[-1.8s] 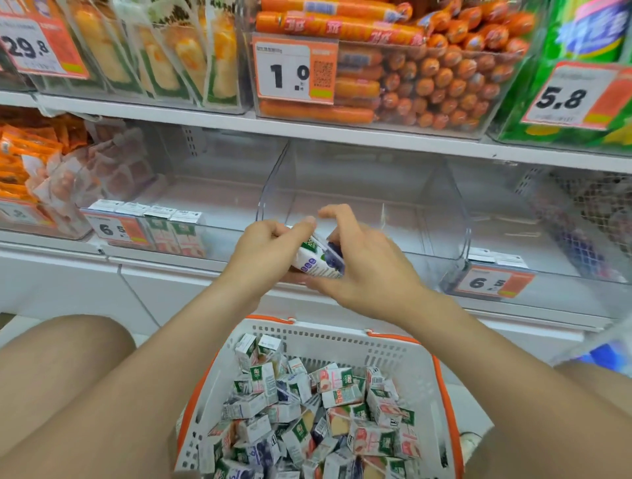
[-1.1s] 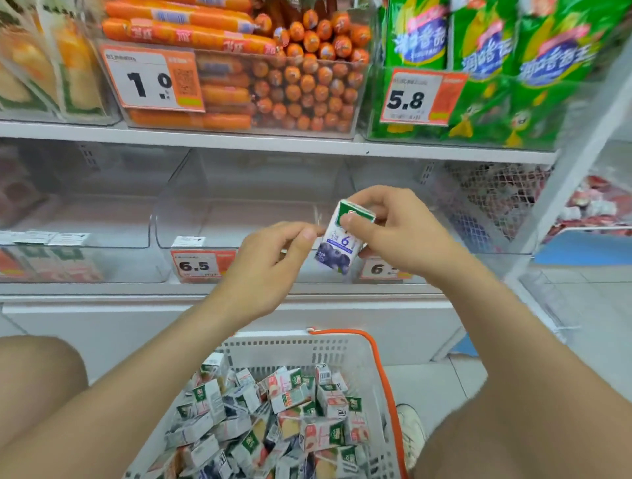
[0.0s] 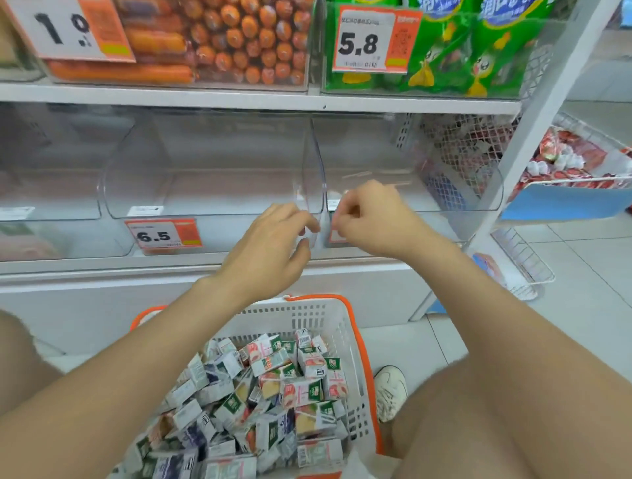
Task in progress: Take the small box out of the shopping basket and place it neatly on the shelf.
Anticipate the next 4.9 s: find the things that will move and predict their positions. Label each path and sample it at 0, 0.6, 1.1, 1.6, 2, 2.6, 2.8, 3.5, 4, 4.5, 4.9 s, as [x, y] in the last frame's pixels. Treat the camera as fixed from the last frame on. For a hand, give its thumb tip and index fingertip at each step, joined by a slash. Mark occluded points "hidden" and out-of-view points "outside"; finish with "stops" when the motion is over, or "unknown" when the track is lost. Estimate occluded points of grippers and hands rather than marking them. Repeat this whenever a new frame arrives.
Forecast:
purple grape juice carton: hidden hidden hidden [232, 342] [126, 289] outside [3, 255] [122, 227] [288, 197] [426, 193] [410, 216]
pink peach juice carton: [302, 392] hidden hidden [268, 314] [208, 271] [62, 190] [67, 214] [59, 230] stops
left hand: [302, 240]/[314, 230] [261, 411]/[253, 417] [262, 427]/[245, 419] [223, 328]/[214, 311] [129, 259]/[130, 254] outside outside [96, 213]/[95, 196] [246, 203]/[258, 212] [329, 241]/[335, 214] [328, 236]/[341, 207]
right hand: [348, 217]/[343, 230] [307, 378]/[299, 384] [306, 396]/[296, 380] [247, 317]/[251, 300] [178, 286]/[191, 251] [77, 198]/[51, 175] [57, 209]/[63, 204] [127, 217]/[122, 196] [283, 171]/[284, 186] [425, 204]/[424, 187] [410, 203]/[412, 220]

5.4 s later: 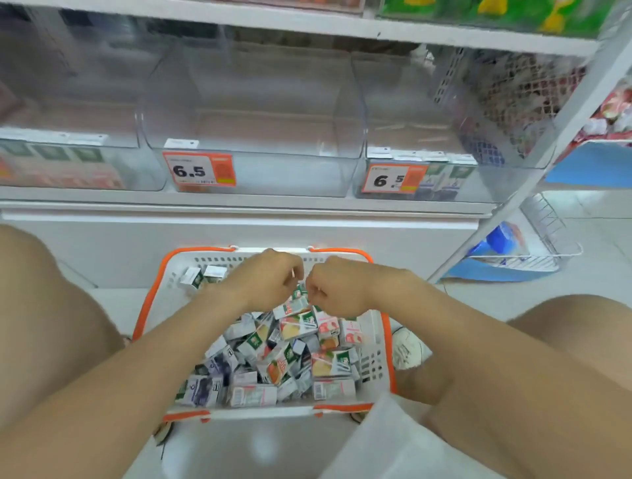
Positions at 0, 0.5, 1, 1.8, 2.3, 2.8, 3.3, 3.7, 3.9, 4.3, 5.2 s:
orange juice carton: [278, 363] [273, 358] [268, 353] [237, 234] [219, 217] [189, 115] [228, 157] [221, 156] [214, 155] stops
orange juice carton: [332, 363] hidden hidden [273, 229] [260, 213] [250, 136] [256, 154] [251, 169] [242, 167] [246, 159] [246, 159]
left hand: [288, 277]/[298, 280] [282, 365]/[274, 359] [267, 356]/[263, 351] [245, 236]/[238, 207] [221, 204]/[221, 184] [191, 120]/[189, 84] [205, 143]/[226, 138] [208, 155]/[212, 144] [231, 196]/[212, 195] [239, 294]/[233, 293] [193, 347]/[218, 323]
right hand: [325, 289]/[335, 299] [325, 356]/[320, 357] [330, 362]/[313, 345] [262, 224]/[268, 205] [240, 168]/[242, 212] [245, 104]/[256, 90] [245, 136]/[244, 128] [248, 141]/[247, 146] [245, 143]/[237, 146] [301, 293]/[300, 296] [263, 311]/[236, 302]

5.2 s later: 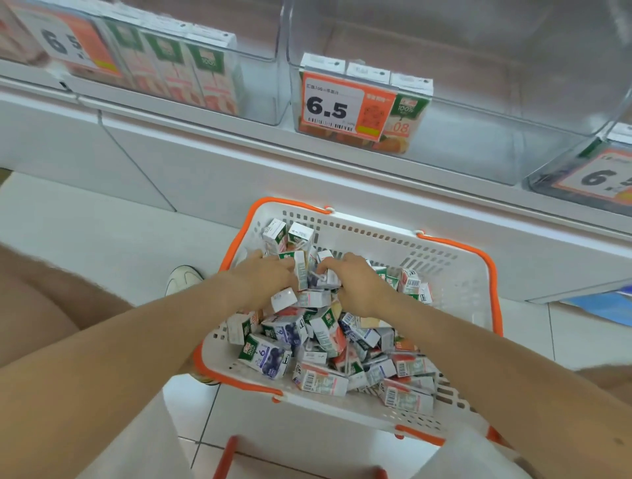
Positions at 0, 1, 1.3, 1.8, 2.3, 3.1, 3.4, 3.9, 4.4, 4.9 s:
pink peach juice carton: [293, 269] [332, 210] [268, 117] [253, 35] [265, 52] [250, 79] stops
purple grape juice carton: [327, 270] [382, 221] [335, 138] [336, 97] [343, 115] [457, 77] outside outside outside outside
left hand: [270, 309]/[297, 290] [355, 186]/[355, 180] [268, 89]/[277, 65] [222, 14]/outside [187, 44]/outside [427, 91]/[437, 81] outside outside outside [467, 243]/[488, 261]
right hand: [349, 292]/[320, 272] [377, 185]/[381, 179] [341, 121]/[336, 99] [345, 84]/[338, 60] [352, 97]/[345, 83] [478, 32]/[475, 21] outside outside outside [515, 303]/[531, 324]

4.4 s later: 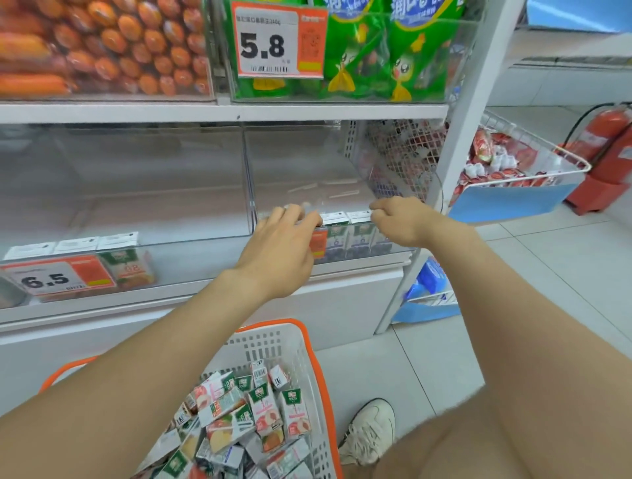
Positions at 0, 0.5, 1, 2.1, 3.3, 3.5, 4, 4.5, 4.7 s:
pink peach juice carton: outside outside outside [148, 440] [67, 278] [52, 279] outside outside outside
orange juice carton: [231, 428] [231, 428] [231, 428] [196, 400] [164, 256] [160, 255] [158, 250] stops
left hand: [304, 245]/[315, 224] [215, 335]/[237, 342] [145, 465]/[183, 443] [144, 406]/[131, 430] [48, 254]/[62, 247] [26, 250]/[53, 241] outside outside outside
right hand: [376, 210]/[378, 220] [254, 369]/[266, 382] [256, 421]/[248, 426] [178, 425]/[187, 384] [164, 224]/[172, 234] [164, 222]/[182, 240] outside outside outside

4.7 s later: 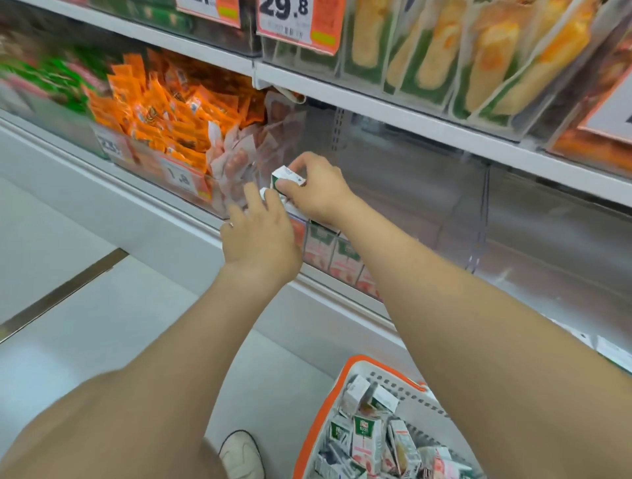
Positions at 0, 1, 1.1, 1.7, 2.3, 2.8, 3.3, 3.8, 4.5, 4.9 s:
pink peach juice carton: outside outside outside outside outside [541, 478] [553, 417] [397, 224] [308, 200] [308, 200]
purple grape juice carton: hidden hidden hidden hidden outside [526, 462] [518, 380] [346, 288] [322, 279] [484, 330]
left hand: [286, 247]/[265, 203] [442, 445]/[434, 429] outside/[416, 463] unknown
right hand: [283, 177]/[292, 179] [492, 454]/[476, 457] outside unknown

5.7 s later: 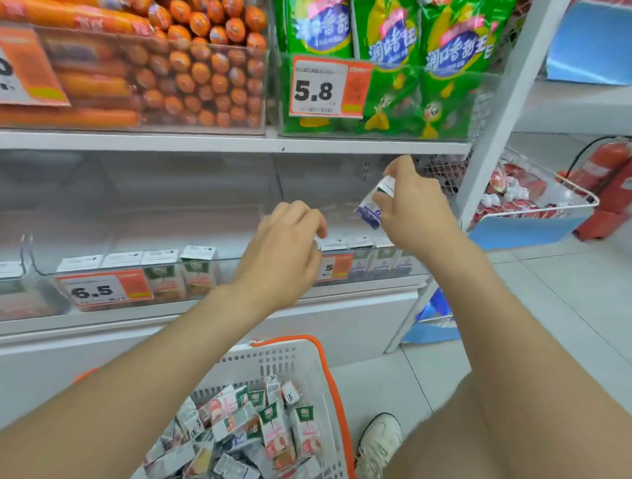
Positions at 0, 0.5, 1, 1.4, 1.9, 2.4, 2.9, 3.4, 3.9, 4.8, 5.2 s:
purple grape juice carton: [376, 202] [424, 228] hidden hidden hidden [440, 263] [440, 263] [440, 263] [440, 263] [440, 263] hidden
left hand: [306, 245]/[317, 236] [336, 263]/[343, 250] [297, 271]/[312, 259] [299, 264]/[310, 254] [299, 277]/[316, 275] [271, 282]/[279, 271] [101, 284]/[109, 272] [97, 287]/[102, 276] [166, 320]/[205, 279] [5, 280]/[16, 257] outside
right hand: [383, 194]/[393, 179] [439, 223]/[419, 210] [411, 257]/[400, 244] [420, 247]/[409, 245] [414, 263]/[412, 258] [343, 267]/[329, 243] [217, 261]/[208, 256] [226, 263]/[215, 253] [264, 247]/[265, 220] [110, 283]/[100, 268] outside

